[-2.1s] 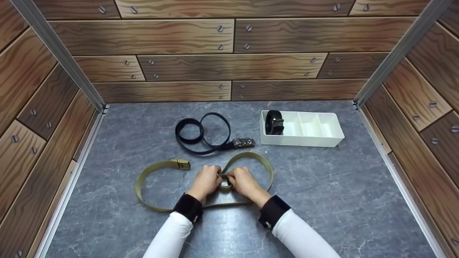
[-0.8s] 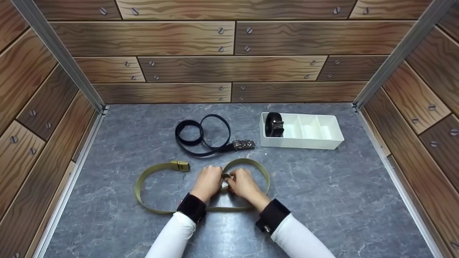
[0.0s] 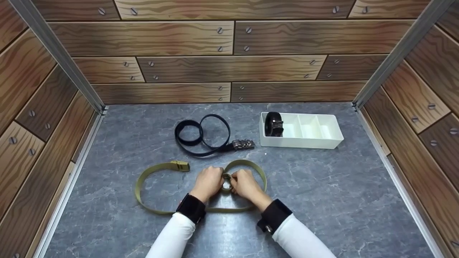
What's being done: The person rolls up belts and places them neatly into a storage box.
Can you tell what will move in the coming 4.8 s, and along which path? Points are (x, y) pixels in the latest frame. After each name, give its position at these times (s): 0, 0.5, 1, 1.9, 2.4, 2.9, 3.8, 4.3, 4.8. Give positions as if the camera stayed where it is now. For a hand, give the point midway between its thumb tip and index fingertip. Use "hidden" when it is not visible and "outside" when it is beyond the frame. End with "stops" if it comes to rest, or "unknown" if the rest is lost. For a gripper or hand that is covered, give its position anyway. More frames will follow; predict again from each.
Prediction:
olive green canvas belt: (226, 190) (226, 189) (226, 188) (226, 189) (218, 185) stops
left hand: (227, 179) (227, 178) (226, 178) (227, 179) (216, 177) (215, 177) stops
right hand: (237, 183) (237, 182) (236, 181) (237, 179) (263, 181) (286, 172) (306, 169) (316, 169) (312, 164)

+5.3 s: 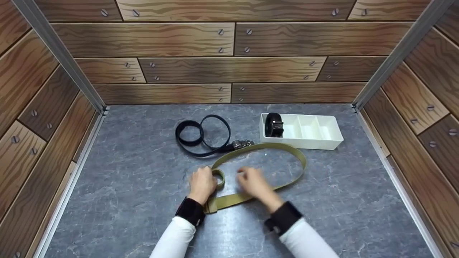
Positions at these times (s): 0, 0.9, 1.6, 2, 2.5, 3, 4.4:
right hand: (245, 175) (229, 179) (231, 177) stops

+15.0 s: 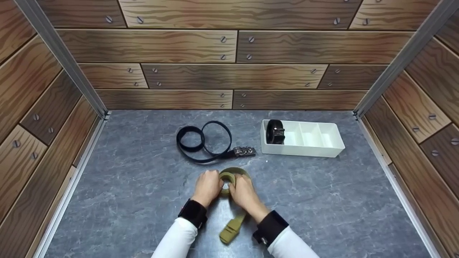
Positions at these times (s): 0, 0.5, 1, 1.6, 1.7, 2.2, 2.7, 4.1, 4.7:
olive green canvas belt: (226, 191) (228, 187) (223, 181) (227, 183) (227, 183) (226, 181) (226, 182) stops
left hand: (225, 182) (221, 181) (215, 181) (219, 187) (220, 187) (221, 184) (223, 184) (227, 185) (228, 186)
right hand: (239, 181) (247, 182) (276, 193) (261, 178) (246, 181) (232, 182) (234, 182) (237, 184) (238, 187)

